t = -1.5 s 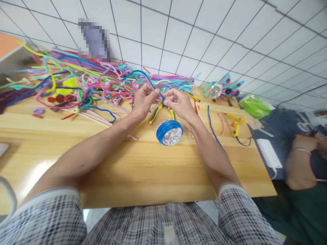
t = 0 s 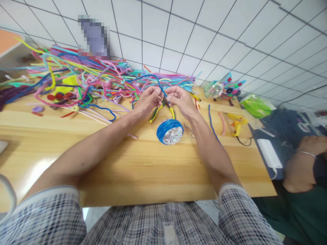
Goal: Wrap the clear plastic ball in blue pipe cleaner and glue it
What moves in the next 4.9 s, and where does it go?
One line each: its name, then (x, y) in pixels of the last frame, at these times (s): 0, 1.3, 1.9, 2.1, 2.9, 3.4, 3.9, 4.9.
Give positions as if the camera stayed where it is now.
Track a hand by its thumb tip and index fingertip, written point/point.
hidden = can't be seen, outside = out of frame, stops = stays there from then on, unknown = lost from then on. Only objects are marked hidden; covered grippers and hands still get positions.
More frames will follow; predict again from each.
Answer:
blue pipe cleaner: (158, 81) (154, 85) (155, 88) (155, 89) (156, 89) (159, 93) (162, 95) (160, 92)
left hand: (164, 85)/(160, 93) (162, 80)/(156, 89) (161, 82)/(156, 90) (163, 84)/(158, 91) (161, 85)/(158, 89) (150, 74)/(159, 86) (148, 77)/(158, 82) (156, 76)/(157, 90)
right hand: (164, 98)/(166, 92) (166, 96)/(168, 99) (170, 99)/(169, 100) (167, 98)/(165, 101) (166, 99)/(167, 103) (170, 102)/(172, 107) (168, 104)/(171, 110) (168, 98)/(171, 103)

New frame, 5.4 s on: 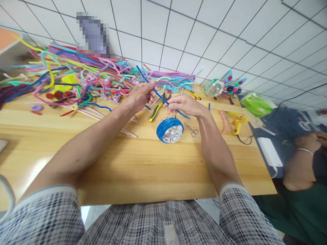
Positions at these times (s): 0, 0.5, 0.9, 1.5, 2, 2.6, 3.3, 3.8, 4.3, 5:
blue pipe cleaner: (160, 97) (159, 90) (156, 88) (153, 81) (161, 88) (170, 95) (170, 92) (170, 92) (197, 96) (215, 128)
left hand: (154, 72)/(155, 89) (146, 68)/(151, 83) (143, 68)/(150, 81) (156, 80)/(160, 84) (165, 86)/(164, 91) (179, 95)/(174, 102) (180, 101)/(174, 105) (183, 103)/(171, 107) (170, 94)/(169, 99) (164, 96)/(165, 99)
right hand: (166, 109)/(164, 109) (167, 102)/(170, 106) (167, 101)/(168, 106) (164, 100)/(166, 104) (169, 97)/(168, 104) (162, 80)/(168, 88) (163, 80)/(172, 85) (162, 79)/(169, 84) (193, 82)/(199, 86) (212, 116)/(214, 117)

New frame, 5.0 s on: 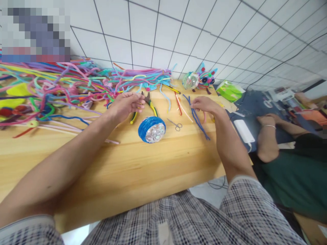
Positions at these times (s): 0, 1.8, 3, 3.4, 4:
blue pipe cleaner: (197, 118) (180, 118) stops
left hand: (141, 95)/(142, 98) (80, 117)/(81, 112) (159, 153)/(158, 142) (163, 134)/(154, 139) (131, 103)/(131, 114)

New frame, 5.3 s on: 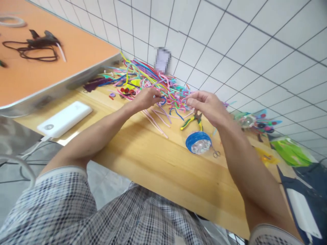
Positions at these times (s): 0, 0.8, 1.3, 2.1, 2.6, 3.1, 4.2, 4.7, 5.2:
blue pipe cleaner: (162, 103) (183, 97) (187, 102) (200, 100) (225, 109) (238, 129) (233, 135) (235, 133) (229, 127)
left hand: (160, 100)/(160, 102) (167, 95)/(167, 99) (163, 94)/(160, 98) (169, 97)/(163, 99) (189, 89)/(178, 93) (241, 110)/(235, 109) (232, 110)/(221, 108) (228, 106)/(214, 109) (220, 105)/(211, 108)
right hand: (182, 100)/(186, 101) (202, 101)/(205, 106) (209, 109)/(212, 114) (230, 104)/(224, 107) (245, 104)/(242, 102) (241, 107)/(241, 97) (225, 105)/(222, 112) (222, 108)/(221, 114) (216, 109)/(216, 113)

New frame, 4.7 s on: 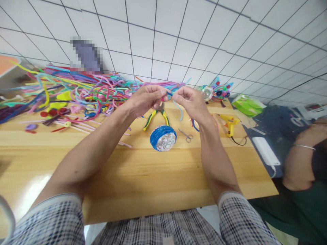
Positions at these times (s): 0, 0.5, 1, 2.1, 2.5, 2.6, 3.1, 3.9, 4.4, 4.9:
blue pipe cleaner: (190, 116) (184, 111) (177, 111) (178, 110) (181, 112) (181, 112) (178, 110) (172, 103) (170, 101) (167, 102)
left hand: (172, 90)/(164, 97) (168, 91)/(161, 97) (157, 90)/(147, 94) (163, 85)/(158, 96) (164, 84)/(159, 96) (162, 85)/(157, 95) (167, 86)/(157, 97) (167, 87)/(160, 98) (169, 90)/(159, 101) (157, 86)/(152, 95)
right hand: (169, 94)/(174, 99) (166, 96)/(169, 100) (163, 105)/(170, 111) (167, 102)/(168, 106) (167, 100)/(168, 104) (166, 100)/(169, 104) (164, 99)/(166, 106) (168, 101)/(169, 106) (161, 100)/(167, 106) (165, 102)/(166, 106)

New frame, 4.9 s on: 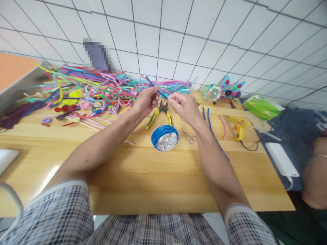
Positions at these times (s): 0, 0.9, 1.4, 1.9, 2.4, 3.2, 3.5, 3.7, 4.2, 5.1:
blue pipe cleaner: (171, 101) (168, 99) (163, 95) (166, 95) (156, 86) (155, 88) (155, 90) (151, 88) (154, 88) (157, 89)
left hand: (161, 85)/(155, 94) (166, 85)/(165, 94) (163, 81)/(163, 91) (170, 86)/(167, 95) (160, 80)/(161, 89) (170, 86)/(168, 97) (167, 82)/(165, 96) (165, 79)/(164, 93) (169, 83)/(165, 95) (168, 89)/(162, 97)
right hand: (168, 100)/(169, 105) (171, 103)/(169, 106) (167, 103)/(168, 106) (172, 105)/(172, 106) (173, 105)/(172, 106) (172, 104)/(171, 106) (169, 109)/(167, 111) (170, 100)/(172, 105) (172, 105)/(174, 104) (176, 106)/(177, 107)

